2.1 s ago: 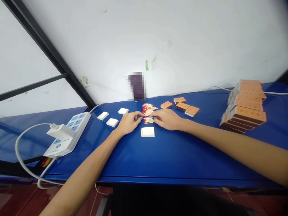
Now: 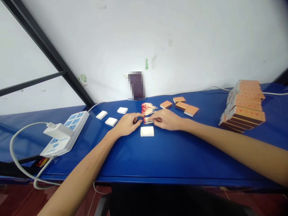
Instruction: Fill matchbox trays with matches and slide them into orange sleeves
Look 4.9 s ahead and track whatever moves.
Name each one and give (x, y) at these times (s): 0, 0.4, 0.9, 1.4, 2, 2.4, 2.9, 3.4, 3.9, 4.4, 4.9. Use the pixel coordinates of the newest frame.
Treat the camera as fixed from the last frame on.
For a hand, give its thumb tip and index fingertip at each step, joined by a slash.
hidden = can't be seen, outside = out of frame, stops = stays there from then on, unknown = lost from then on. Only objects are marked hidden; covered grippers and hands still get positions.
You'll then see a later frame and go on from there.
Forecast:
bunch of red-tipped matches: (148, 121) (148, 121) (148, 120) (148, 121) (148, 121) (148, 120) (147, 120) (147, 120) (147, 120) (146, 122) (147, 132)
left hand: (142, 121)/(145, 117) (142, 121)/(144, 118) (142, 121)/(144, 118) (142, 121)/(145, 118) (142, 121)/(145, 118) (144, 120)/(146, 119) (148, 123)/(146, 120) (146, 121)/(144, 122) (146, 122)/(143, 123) (146, 123)/(142, 127) (145, 133)/(145, 135)
right hand: (155, 121)/(148, 122) (155, 121)/(149, 123) (155, 121)/(147, 121) (155, 120)/(147, 120) (153, 120)/(147, 120) (151, 120)/(148, 117) (150, 120)/(150, 121) (150, 120)/(153, 121) (153, 120)/(152, 121) (149, 123)/(154, 127) (148, 135)/(156, 137)

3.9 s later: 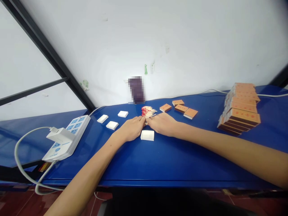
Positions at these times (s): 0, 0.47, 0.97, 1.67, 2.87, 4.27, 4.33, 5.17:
bunch of red-tipped matches: (147, 124) (146, 126) (147, 135) (148, 136) (150, 136) stops
left hand: (146, 125)/(143, 126) (146, 126)/(142, 130) (145, 136)/(145, 138) (146, 141)/(145, 139) (148, 140)/(147, 138) (140, 123)/(142, 120) stops
right hand: (153, 123)/(152, 124) (149, 126)/(154, 130) (148, 138)/(156, 140) (152, 135)/(161, 139) (154, 132)/(154, 137) (153, 118)/(155, 120) (153, 119)/(154, 120) (154, 116)/(153, 116)

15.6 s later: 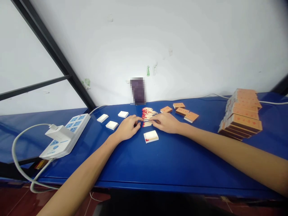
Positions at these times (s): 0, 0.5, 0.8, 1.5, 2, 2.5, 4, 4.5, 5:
left hand: (140, 123)/(144, 122) (143, 125)/(145, 124) (145, 127)/(146, 121) (146, 127)/(147, 125) (146, 126)/(145, 126) (148, 126)/(144, 126) (148, 126)/(144, 128) stops
right hand: (153, 122)/(149, 124) (153, 123)/(150, 124) (153, 122)/(150, 124) (154, 123)/(150, 124) (150, 125)/(149, 126) (150, 124)/(151, 125) (151, 125)/(153, 127) (151, 128)/(152, 128) (152, 127)/(155, 128)

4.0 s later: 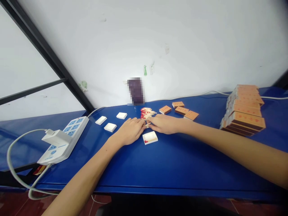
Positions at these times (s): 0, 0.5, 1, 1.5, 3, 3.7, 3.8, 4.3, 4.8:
bunch of red-tipped matches: (147, 125) (147, 126) (147, 126) (149, 135) (149, 137) stops
left hand: (147, 127)/(143, 129) (147, 128)/(143, 130) (146, 128)/(142, 131) (148, 137)/(144, 141) (140, 128)/(145, 128) (139, 126)/(143, 121) stops
right hand: (150, 126)/(152, 128) (150, 129)/(152, 128) (150, 128)/(154, 129) (152, 138)/(159, 141) (157, 122)/(158, 126) (152, 123)/(147, 122) stops

